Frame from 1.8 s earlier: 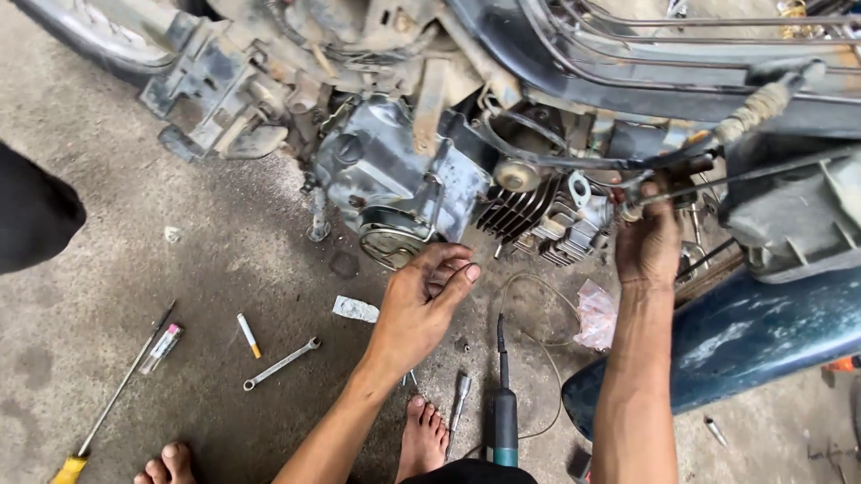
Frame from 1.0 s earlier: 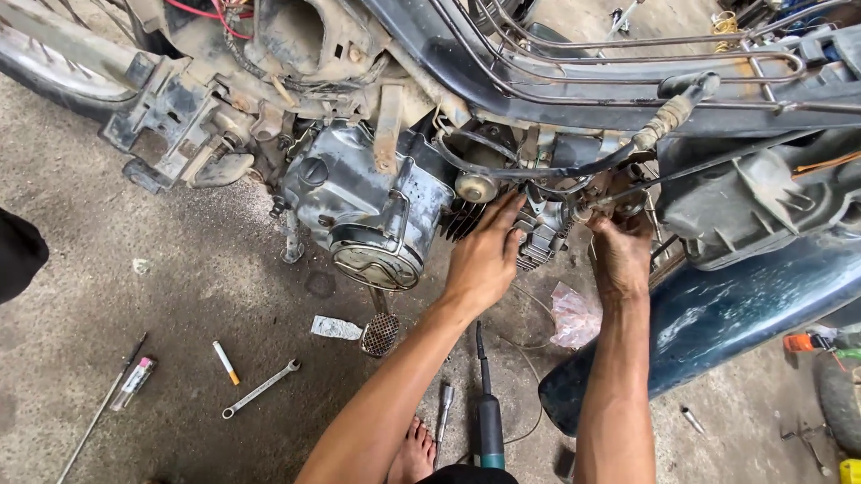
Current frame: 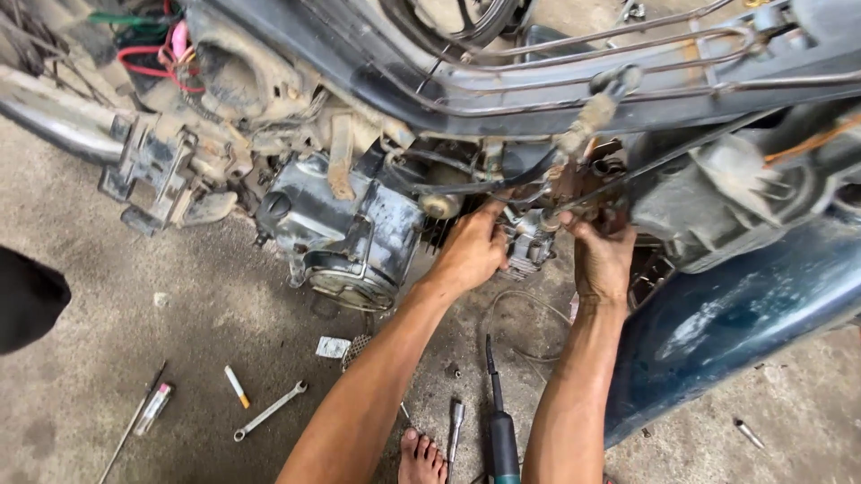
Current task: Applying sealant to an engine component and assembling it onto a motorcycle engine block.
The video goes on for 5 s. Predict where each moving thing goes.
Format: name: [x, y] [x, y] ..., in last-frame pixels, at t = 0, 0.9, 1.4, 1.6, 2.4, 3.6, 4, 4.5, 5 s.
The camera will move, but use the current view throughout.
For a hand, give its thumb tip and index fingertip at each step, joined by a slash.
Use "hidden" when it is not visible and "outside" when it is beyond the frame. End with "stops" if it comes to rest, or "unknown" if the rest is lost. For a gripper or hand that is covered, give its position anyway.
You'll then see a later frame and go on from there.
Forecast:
carburetor with intake pipe: [587, 196] [585, 195] [587, 194] [584, 194] [574, 211] [583, 191] [584, 195] stops
left hand: [501, 240]/[511, 210] [496, 242]/[511, 216] [503, 250]/[515, 209] [503, 251]/[513, 209] [388, 440]/[394, 441] [522, 223]/[527, 214] [521, 224]/[530, 217] [505, 236]/[525, 221] [520, 235]/[527, 218]
right hand: [552, 213]/[594, 193] [560, 197]/[602, 184] [561, 194]/[598, 181] [559, 197]/[599, 183] [569, 219]/[596, 200] [563, 206]/[601, 193] stops

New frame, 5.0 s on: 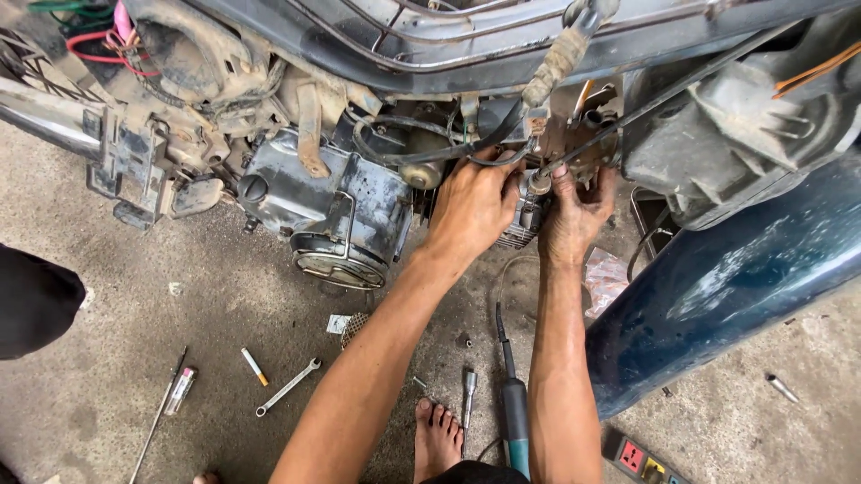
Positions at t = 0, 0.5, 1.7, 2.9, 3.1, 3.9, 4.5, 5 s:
left hand: [508, 194]/[516, 175] [523, 172]/[509, 166] stops
right hand: [547, 153]/[596, 134] [549, 153]/[593, 135] [549, 159]/[598, 138] [551, 164]/[597, 143] [551, 168]/[596, 148] [549, 161]/[594, 141] [549, 158]/[592, 139] [550, 158]/[575, 145]

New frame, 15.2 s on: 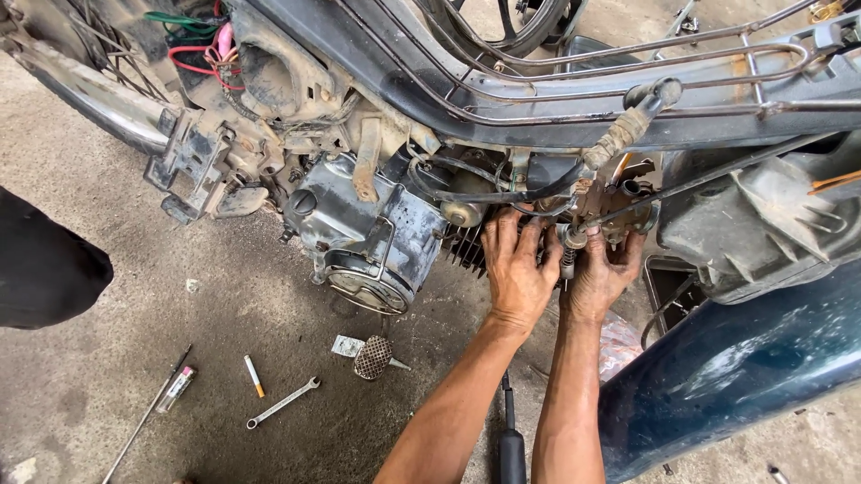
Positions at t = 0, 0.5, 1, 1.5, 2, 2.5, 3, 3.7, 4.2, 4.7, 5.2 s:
right hand: [587, 215]/[623, 205] [584, 210]/[616, 202] [582, 213]/[602, 213] [586, 215]/[604, 217] [581, 213]/[598, 217] [583, 214]/[605, 216] [584, 218]/[622, 205] [583, 214]/[621, 204] [583, 213]/[619, 203] [584, 214]/[621, 204] [586, 218]/[631, 207]

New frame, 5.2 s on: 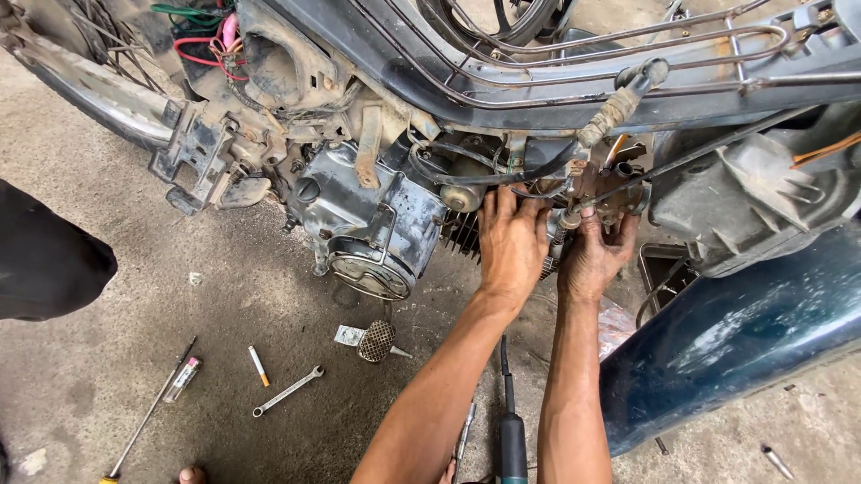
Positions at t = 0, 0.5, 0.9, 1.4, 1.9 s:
left hand: [542, 219]/[541, 212] [546, 225]/[534, 214] [547, 226]/[538, 209] [536, 235]/[541, 208] [512, 269]/[518, 259]
right hand: [581, 200]/[624, 189] [579, 203]/[624, 190] [584, 207]/[623, 195] [580, 197]/[624, 188] [588, 208]/[641, 212]

